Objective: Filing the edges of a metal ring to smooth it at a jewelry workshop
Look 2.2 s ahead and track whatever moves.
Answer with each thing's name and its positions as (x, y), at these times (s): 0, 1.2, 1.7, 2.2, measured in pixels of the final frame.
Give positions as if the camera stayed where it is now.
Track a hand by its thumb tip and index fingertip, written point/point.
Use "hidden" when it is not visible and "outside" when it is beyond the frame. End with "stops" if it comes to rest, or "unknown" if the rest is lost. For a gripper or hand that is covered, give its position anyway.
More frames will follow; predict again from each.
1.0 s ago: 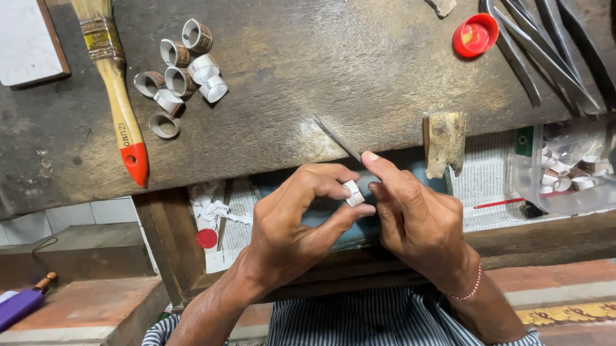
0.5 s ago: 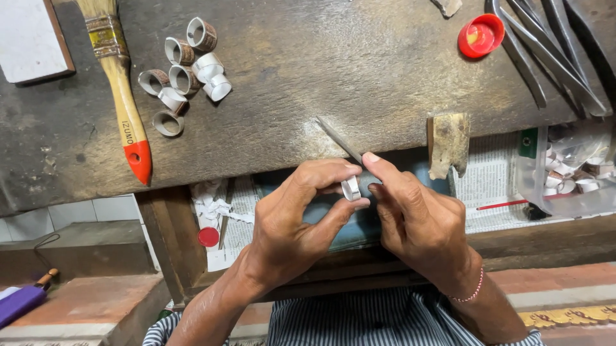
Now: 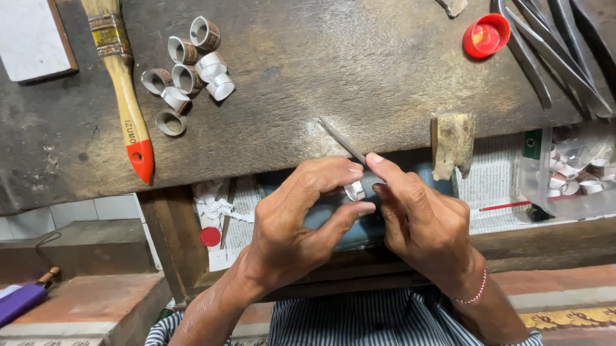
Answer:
small silver ring: (354, 190) (353, 189) (353, 191) (345, 182)
left hand: (369, 205)/(355, 176) (363, 204)/(354, 176) (364, 204)/(354, 176) (345, 200)/(341, 167)

